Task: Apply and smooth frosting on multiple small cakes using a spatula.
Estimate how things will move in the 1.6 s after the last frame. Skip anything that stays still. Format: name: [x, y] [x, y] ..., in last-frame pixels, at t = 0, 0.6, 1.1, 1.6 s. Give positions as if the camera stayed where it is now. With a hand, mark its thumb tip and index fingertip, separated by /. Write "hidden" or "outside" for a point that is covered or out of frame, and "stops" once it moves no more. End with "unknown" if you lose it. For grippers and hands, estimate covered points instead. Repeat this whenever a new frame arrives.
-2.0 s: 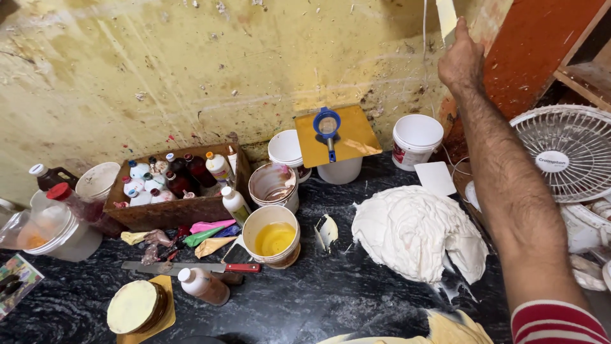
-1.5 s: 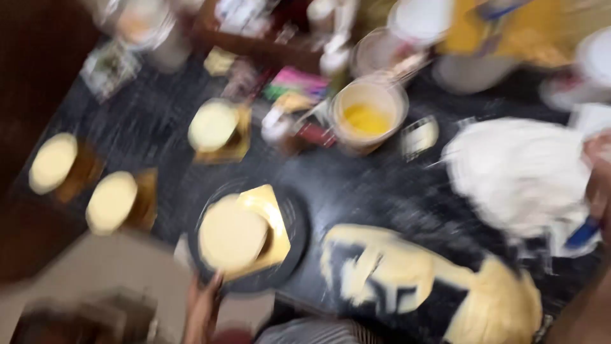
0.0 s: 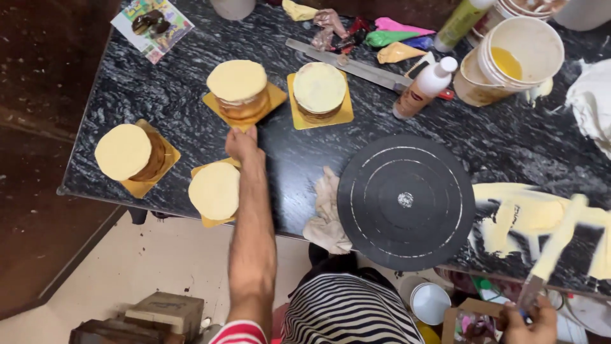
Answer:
blue-handled icing spatula: [548, 260] [484, 226] hidden hidden
beige wiping cloth: [326, 215] [326, 215] [348, 218] hidden
dark brown wooden door: [43, 162] [43, 162] [43, 162] outside
left hand: [234, 128]/[239, 122] [129, 205]/[127, 194] [3, 330]/[16, 327] outside
right hand: [510, 306]/[532, 299] [459, 258]/[484, 248] [359, 266]/[367, 242] unknown

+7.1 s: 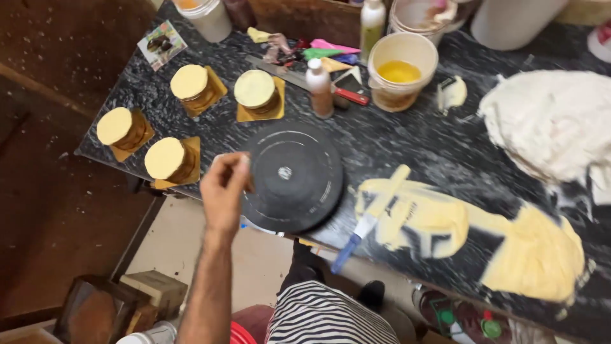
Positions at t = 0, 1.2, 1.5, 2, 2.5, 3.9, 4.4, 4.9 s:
blue-handled icing spatula: [370, 218] [370, 218] [370, 218] [432, 246] [475, 279] [472, 280] [443, 280] [344, 174]
small cream-topped cake on gold board: [258, 94] [251, 107] [273, 166] [285, 176] [292, 182] [292, 178] [294, 172] [300, 170]
round black cake turntable: [285, 174] [302, 191] [288, 182] [288, 182] [288, 182] [293, 181] [294, 176] [297, 174]
left hand: [247, 165]/[249, 159] [233, 138]/[237, 126] [240, 191]/[245, 176] [257, 209]/[256, 188] [242, 209]/[235, 192] [251, 200]/[253, 185] [263, 201]/[251, 186] [267, 197]/[255, 175]
right hand: [571, 296]/[570, 279] [263, 221]/[267, 198] [334, 246]/[349, 238] [423, 289]/[423, 281] [467, 300]/[486, 288] [462, 304]/[467, 297] [448, 308]/[454, 293] [345, 243]/[348, 216]

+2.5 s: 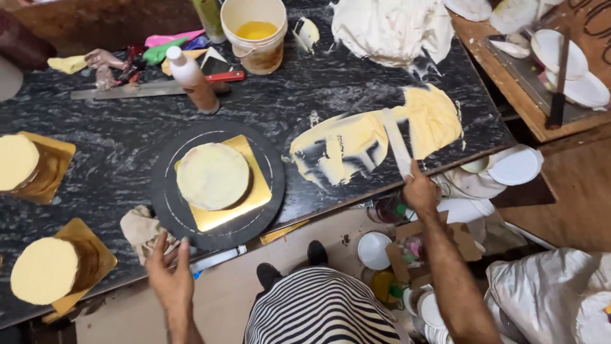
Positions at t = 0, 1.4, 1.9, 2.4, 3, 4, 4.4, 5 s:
blue-handled icing spatula: [402, 158] [402, 158] [383, 176] [268, 130] [274, 166] [270, 174] [273, 167] [270, 182]
small cream-topped cake on gold board: [218, 179] [215, 174] [214, 168] [219, 161] [219, 166] [211, 159] [204, 166] [215, 163]
round black cake turntable: [219, 185] [217, 179] [216, 173] [219, 166] [218, 173] [213, 170] [208, 173] [217, 169]
left hand: [185, 238]/[163, 229] [188, 223]/[178, 210] [202, 216]/[176, 211] [204, 208]/[173, 197] [221, 217]/[198, 216] [209, 213]/[201, 214] [211, 217]/[203, 213] [198, 209]/[190, 209]
right hand: [406, 176]/[411, 159] [408, 179]/[406, 173] [399, 191]/[395, 179] [312, 186]/[299, 161] [305, 194]/[280, 179] [303, 207]/[285, 189] [308, 200]/[290, 184] [304, 219]/[288, 198]

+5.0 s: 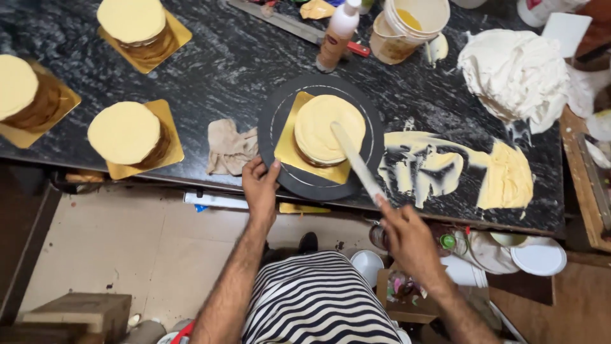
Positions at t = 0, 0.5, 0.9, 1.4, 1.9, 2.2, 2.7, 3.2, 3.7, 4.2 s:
blue-handled icing spatula: [364, 175] [353, 173] [372, 158] [348, 171] [321, 178] [438, 193] [523, 212] [434, 194] [467, 203] [466, 214]
left hand: [278, 164]/[264, 160] [315, 199]/[306, 195] [270, 129]/[260, 126] [316, 220]/[305, 198] [304, 218]/[296, 197] [258, 202]/[247, 185] [194, 100]/[188, 86] [259, 174]/[268, 166] [242, 159]/[253, 154] [210, 154]/[210, 160]
right hand: [380, 223]/[375, 198] [372, 222]/[366, 197] [388, 203]/[384, 178] [367, 221]/[363, 193] [351, 230]/[351, 203] [419, 233]/[427, 210] [528, 252]/[526, 231] [441, 233]/[445, 209] [459, 238]/[454, 214] [467, 243]/[461, 221]

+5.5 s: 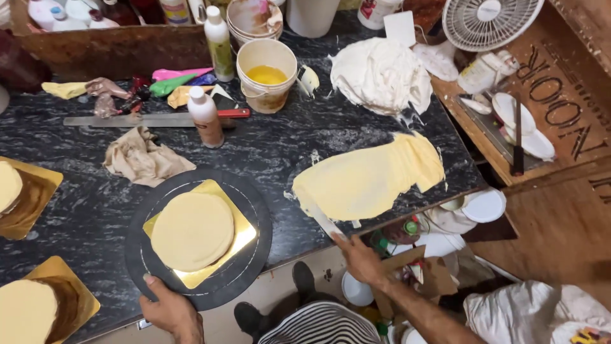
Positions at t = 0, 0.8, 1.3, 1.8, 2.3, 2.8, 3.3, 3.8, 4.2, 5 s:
blue-handled icing spatula: [325, 222] [423, 176] [321, 242] [358, 200] [344, 233] [394, 211] [345, 217] [269, 206] [262, 208] [211, 144]
small cream-topped cake on gold board: [196, 232] [196, 232] [201, 225] [194, 217] [194, 217] [194, 217] [204, 205] [196, 214] [190, 212] [163, 213]
round black cake turntable: [199, 239] [199, 239] [205, 231] [199, 223] [199, 223] [199, 223] [212, 209] [195, 215] stops
left hand: [147, 277]/[159, 278] [154, 279]/[160, 282] [159, 273]/[161, 275] [206, 280]/[186, 269] [212, 262]/[184, 261] [208, 266]/[183, 270] [211, 253]/[137, 247] [216, 245]/[138, 241] [214, 241]/[141, 241] [178, 261]/[158, 263]
right hand: [365, 240]/[358, 229] [433, 206]/[431, 188] [332, 254]/[331, 235] [357, 230]/[357, 208] [355, 246]/[350, 247] [418, 233]/[410, 219] [346, 242]/[342, 228] [253, 237]/[269, 203] [250, 240]/[266, 206] [242, 141]/[234, 128]

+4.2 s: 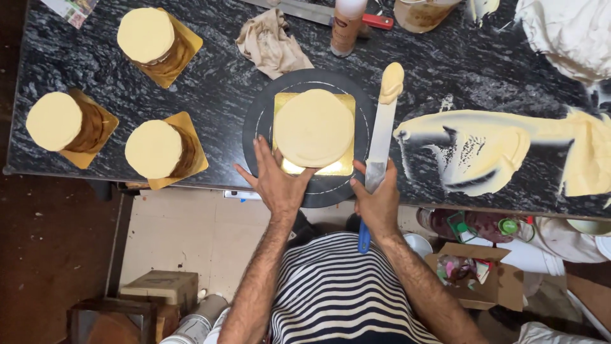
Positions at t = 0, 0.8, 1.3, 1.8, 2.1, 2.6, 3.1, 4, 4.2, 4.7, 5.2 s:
blue-handled icing spatula: [378, 156] [376, 66] [278, 103] [272, 113] [262, 122] [274, 181] [544, 181] [464, 191] [514, 194] [500, 213] [361, 88]
small cream-topped cake on gold board: [313, 130] [291, 120] [299, 126] [298, 124] [298, 136] [304, 133] [313, 133] [305, 129] [305, 129] [332, 126] [331, 116]
round black cake turntable: [309, 139] [309, 139] [304, 118] [302, 114] [302, 130] [305, 133] [307, 134] [308, 130] [308, 130] [329, 128] [322, 120]
left hand: [319, 166]/[261, 137] [284, 169]/[265, 163] [276, 162]/[264, 155] [272, 158]/[254, 151] [263, 157]/[247, 148] [251, 134]/[237, 123] [251, 137]/[243, 135] [258, 155]/[257, 158] [253, 158]/[250, 161] [261, 164]/[262, 163] [305, 173]/[288, 154]
right hand: [353, 181]/[381, 156] [426, 74]/[417, 54] [292, 97]/[287, 92] [282, 106]/[275, 101] [264, 115]/[258, 102] [288, 174]/[273, 168] outside/[606, 182] [480, 237]/[482, 212] [524, 235]/[523, 217] [512, 235]/[502, 216] [406, 80]/[373, 65]

